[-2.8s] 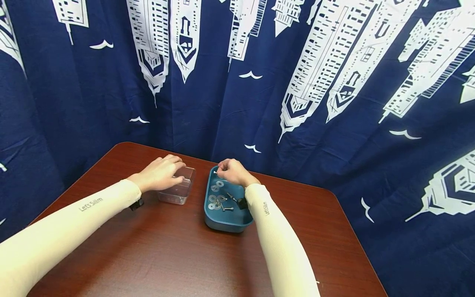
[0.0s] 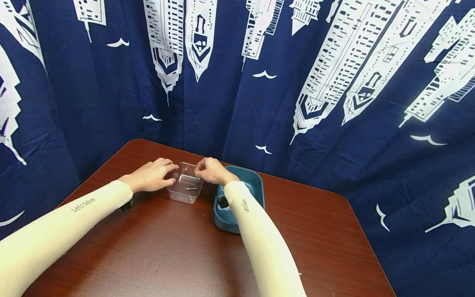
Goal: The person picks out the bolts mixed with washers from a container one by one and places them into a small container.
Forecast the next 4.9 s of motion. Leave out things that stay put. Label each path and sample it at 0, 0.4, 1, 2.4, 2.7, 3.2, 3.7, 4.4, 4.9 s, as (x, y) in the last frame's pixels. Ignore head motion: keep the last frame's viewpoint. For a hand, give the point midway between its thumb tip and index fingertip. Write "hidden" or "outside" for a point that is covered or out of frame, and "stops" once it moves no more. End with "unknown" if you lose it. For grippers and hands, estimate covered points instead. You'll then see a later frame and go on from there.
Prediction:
left hand: (182, 173) (182, 174) (185, 173) (199, 175) (204, 176) (215, 178) (220, 180) (227, 184) (227, 186)
right hand: (201, 173) (205, 173) (211, 172) (233, 176) (236, 179) (237, 182) (239, 184) (240, 187) (240, 188)

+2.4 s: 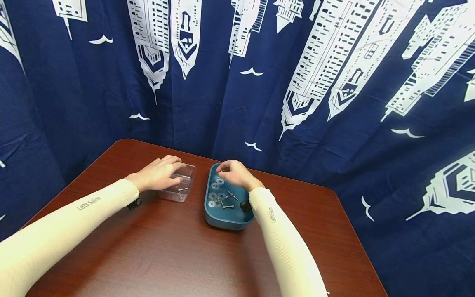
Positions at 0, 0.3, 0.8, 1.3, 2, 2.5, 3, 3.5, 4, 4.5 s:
left hand: (188, 173) (194, 173) (204, 175) (210, 177) (217, 181) stops
right hand: (223, 173) (226, 175) (227, 179) (229, 180) (230, 183) (230, 184) (230, 186) (231, 190) stops

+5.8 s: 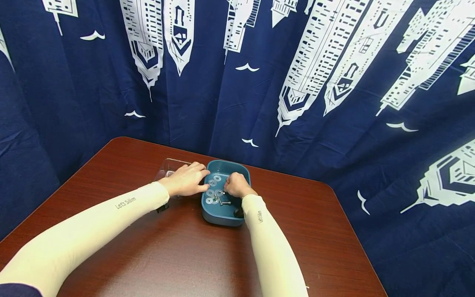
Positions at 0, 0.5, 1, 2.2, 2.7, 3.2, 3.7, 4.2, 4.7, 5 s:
small silver bolt: (225, 191) (223, 190) (221, 189) (220, 188) (220, 187) (219, 185) (219, 181) (219, 176) (218, 173) (214, 171)
right hand: (231, 189) (227, 188) (226, 186) (225, 185) (225, 185) (225, 184) (225, 180) (224, 175) (222, 171) (219, 169)

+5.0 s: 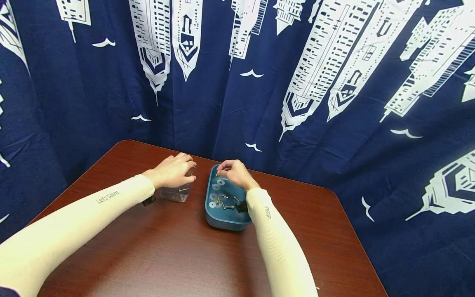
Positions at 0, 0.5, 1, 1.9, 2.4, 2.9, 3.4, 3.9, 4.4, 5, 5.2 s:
small silver bolt: (217, 175) (212, 171) (205, 171) (191, 171) (189, 180) (189, 180) (189, 180) (189, 180) hidden hidden hidden
left hand: (200, 172) (191, 170) (182, 169) (174, 172) (172, 173) (175, 174) (178, 173) (188, 174) (198, 175) (210, 178) (213, 180)
right hand: (223, 173) (218, 170) (211, 169) (196, 169) (196, 170) (204, 170) (214, 171) (222, 174) (229, 178) (232, 182) (231, 183)

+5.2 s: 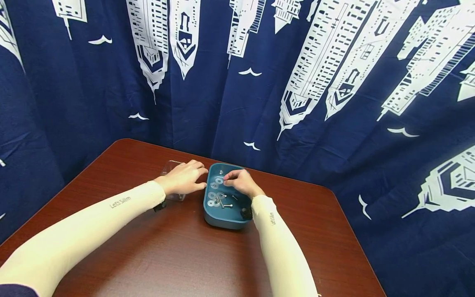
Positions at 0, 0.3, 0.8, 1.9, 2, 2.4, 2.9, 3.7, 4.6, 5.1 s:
right hand: (229, 182) (227, 186) (225, 193) (223, 194) (223, 194) (221, 192) (220, 191) (220, 192) (224, 192) (225, 191)

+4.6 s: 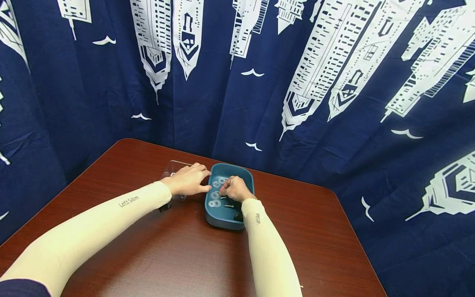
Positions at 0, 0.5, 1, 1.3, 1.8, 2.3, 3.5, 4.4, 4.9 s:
small silver bolt: (221, 195) (221, 193) (222, 189) (221, 184) (220, 179) (214, 172) (190, 167) (186, 168) (185, 173)
left hand: (216, 181) (216, 181) (216, 181) (215, 179) (208, 173) (196, 169) (172, 167) stops
right hand: (226, 193) (226, 192) (226, 188) (227, 184) (227, 180) (221, 173) (199, 168) (194, 170) (191, 171)

